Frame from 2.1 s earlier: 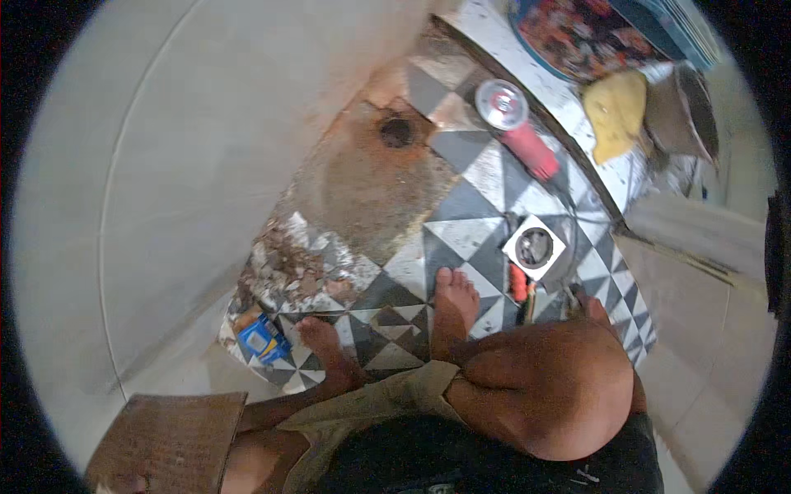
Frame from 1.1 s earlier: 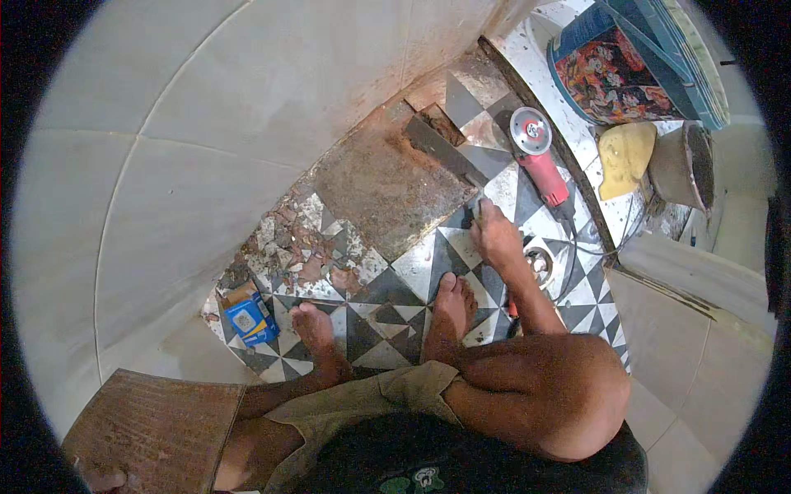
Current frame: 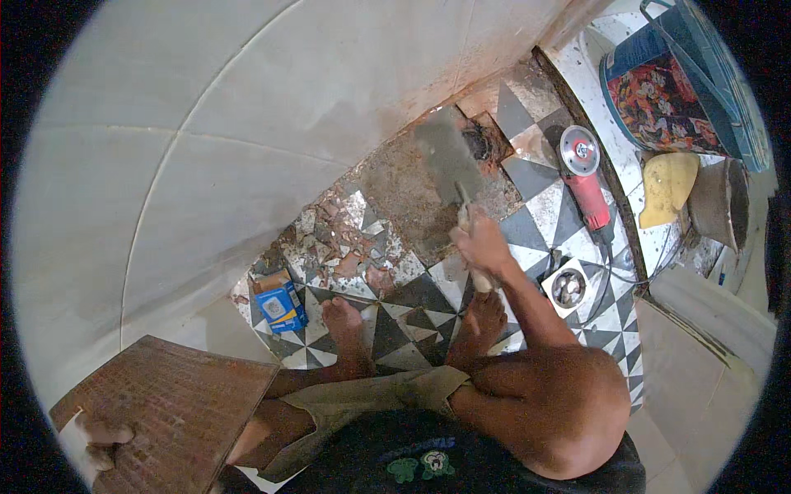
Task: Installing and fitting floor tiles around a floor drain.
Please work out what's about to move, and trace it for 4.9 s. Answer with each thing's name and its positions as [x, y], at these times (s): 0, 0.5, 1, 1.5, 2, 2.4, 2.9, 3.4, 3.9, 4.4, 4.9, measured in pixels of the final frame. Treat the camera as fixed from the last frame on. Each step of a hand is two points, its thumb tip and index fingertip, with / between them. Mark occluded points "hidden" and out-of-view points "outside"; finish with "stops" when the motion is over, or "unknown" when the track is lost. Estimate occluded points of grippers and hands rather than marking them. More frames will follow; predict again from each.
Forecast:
metal trowel with wooden handle: [454, 173] [451, 184] [411, 214] [510, 190] [557, 215] [513, 244] [494, 253] [522, 231] [547, 215] [560, 212] [522, 175]
notched patterned floor tile with brown back: [167, 417] [168, 433] [166, 432] [164, 431] [173, 426] [182, 424] [181, 432] [177, 432] [175, 418] [179, 418] [173, 424]
left hand: [347, 294]/[354, 293] [324, 309]/[320, 311] [343, 304]/[334, 297] [333, 303]/[335, 304] [338, 301]/[336, 305] [340, 298]/[343, 305] [343, 304]/[342, 306] [341, 302]/[342, 308] [343, 294]/[343, 303] [341, 297]/[344, 301] [341, 300]/[340, 304]
right hand: [454, 225]/[469, 210] [451, 253]/[462, 234] [428, 282]/[438, 265] [560, 251]/[557, 226] [606, 265]/[607, 243] [568, 264]/[568, 251] [552, 267]/[554, 260] [577, 253]/[580, 247] [604, 234]/[611, 236] [612, 228]/[618, 227] [527, 243]/[538, 241]

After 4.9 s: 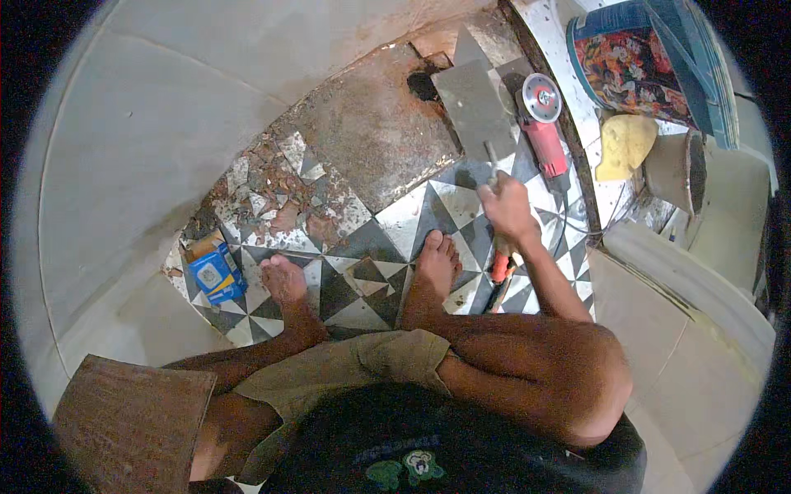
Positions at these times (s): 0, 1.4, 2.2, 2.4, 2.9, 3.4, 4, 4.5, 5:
metal trowel with wooden handle: [480, 121] [346, 175] [415, 165] [391, 190] [407, 164] [418, 161] [409, 189] [435, 181] [416, 162]
notched patterned floor tile with brown back: [134, 429] [129, 434] [155, 477] [159, 484] [154, 486] [149, 487] [154, 481] [149, 461] [150, 471]
left hand: [282, 259]/[281, 263] [284, 258]/[281, 255] [278, 255]/[286, 262] [269, 264]/[275, 268] [267, 268]/[278, 272] [275, 262]/[265, 264] [257, 273]/[256, 273] [259, 271]/[257, 265] [280, 259]/[283, 267]
right hand: [484, 190]/[493, 189] [381, 238]/[392, 229] [458, 161]/[477, 144] [444, 184]/[458, 165] [457, 161]/[466, 149] [470, 182]/[489, 177] [470, 220]/[481, 210] [481, 220]/[495, 210] [470, 159]/[478, 147]

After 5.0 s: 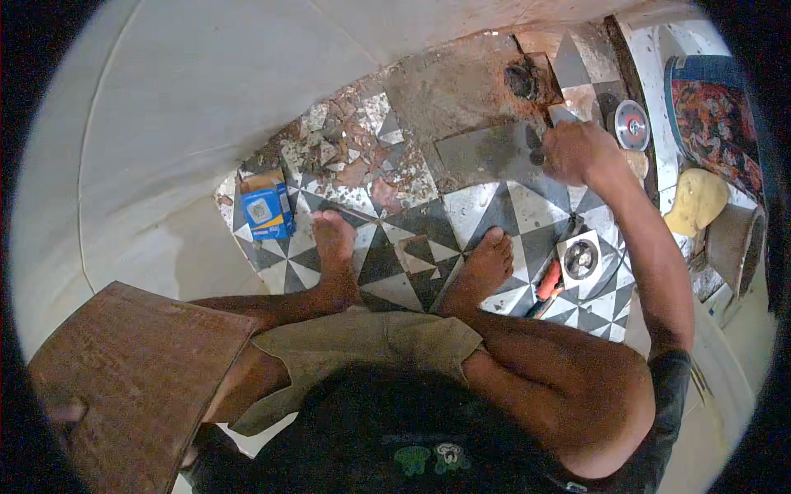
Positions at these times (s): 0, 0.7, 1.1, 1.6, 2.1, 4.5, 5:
metal trowel with wooden handle: [497, 153] [468, 166] [498, 155] [487, 162] [501, 169] [434, 137] [458, 137]
notched patterned floor tile with brown back: [138, 380] [145, 375] [140, 373] [140, 383] [142, 361] [139, 361] [144, 350]
left hand: [334, 214]/[335, 222] [337, 212]/[335, 213] [338, 208]/[336, 209] [329, 208]/[333, 213] [353, 208]/[348, 212] [318, 211]/[313, 223] [325, 209]/[322, 223]
right hand: [552, 166]/[562, 156] [540, 175]/[550, 173] [555, 165]/[560, 164] [545, 163]/[553, 157] [559, 186]/[568, 179] [450, 201]/[457, 196] [467, 187]/[485, 181]

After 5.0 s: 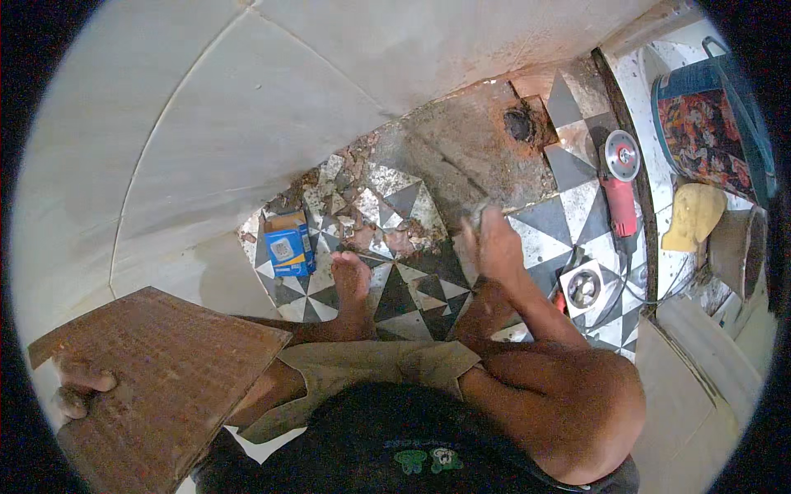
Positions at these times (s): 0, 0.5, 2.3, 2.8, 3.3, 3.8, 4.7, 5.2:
metal trowel with wooden handle: [452, 180] [493, 137] [471, 151] [459, 170] [410, 182] [443, 162] [430, 155] [539, 150]
notched patterned floor tile with brown back: [163, 383] [166, 395] [157, 380] [158, 390] [154, 369] [159, 389] [149, 379] [142, 359]
left hand: [336, 254]/[334, 268] [323, 259]/[327, 260] [341, 259]/[336, 259] [338, 256]/[331, 257] [328, 261]/[332, 258] [324, 263]/[323, 257] [325, 264]/[327, 251] [344, 257]/[335, 254]
right hand: [464, 225]/[480, 218] [489, 206]/[500, 199] [472, 203]/[481, 211] [471, 230]/[481, 230] [433, 247]/[445, 251] [451, 218]/[461, 225] [436, 214]/[445, 227] [538, 217]/[546, 212]

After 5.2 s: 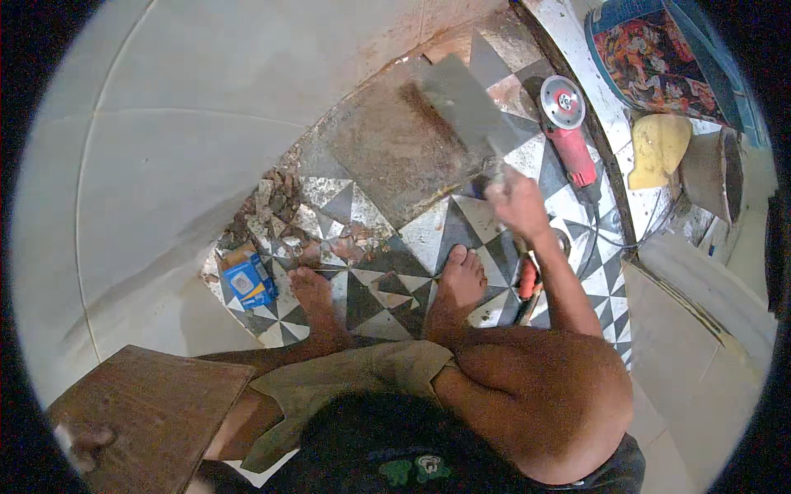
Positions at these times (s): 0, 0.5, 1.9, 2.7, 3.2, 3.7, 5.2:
metal trowel with wooden handle: [473, 117] [410, 196] [434, 168] [422, 153] [447, 131] [571, 206] [582, 232]
notched patterned floor tile with brown back: [148, 417] [155, 424] [144, 426] [153, 427] [154, 414] [253, 345] [387, 153]
left hand: [308, 270]/[299, 269] [299, 274]/[290, 271] [295, 275]/[288, 277] [299, 273]/[288, 277] [309, 267]/[307, 270] [290, 405]/[232, 362] [468, 159]/[434, 123]
right hand: [487, 188]/[495, 180] [477, 219]/[474, 199] [509, 197]/[514, 178] [471, 217]/[479, 206] [479, 192]/[493, 189] [591, 271]/[592, 272] [462, 163]/[459, 175]

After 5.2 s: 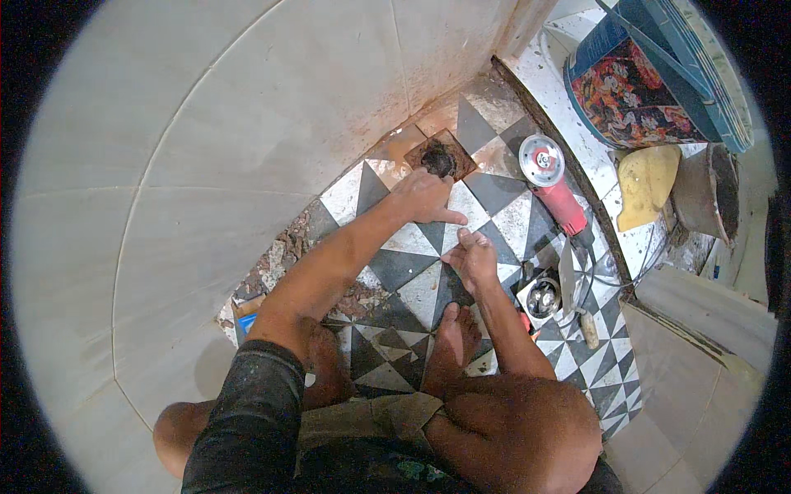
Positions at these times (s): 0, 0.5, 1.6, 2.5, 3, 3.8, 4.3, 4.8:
notched patterned floor tile with brown back: [393, 220] [391, 220] [381, 220] [385, 224] [384, 218] [375, 217] [367, 236] [367, 236]
left hand: [465, 225]/[435, 191] [453, 224]/[441, 186] [389, 274]/[341, 213] [397, 286]/[365, 214] [397, 286]/[366, 212] [419, 229]/[386, 183] [383, 238]/[385, 195] [325, 286]/[333, 265]
right hand: [461, 228]/[458, 239] [459, 224]/[454, 244] [416, 224]/[429, 188] [411, 218]/[425, 187] [413, 212]/[426, 184] [423, 206]/[427, 181] [451, 196]/[451, 169] [536, 238]/[546, 224]

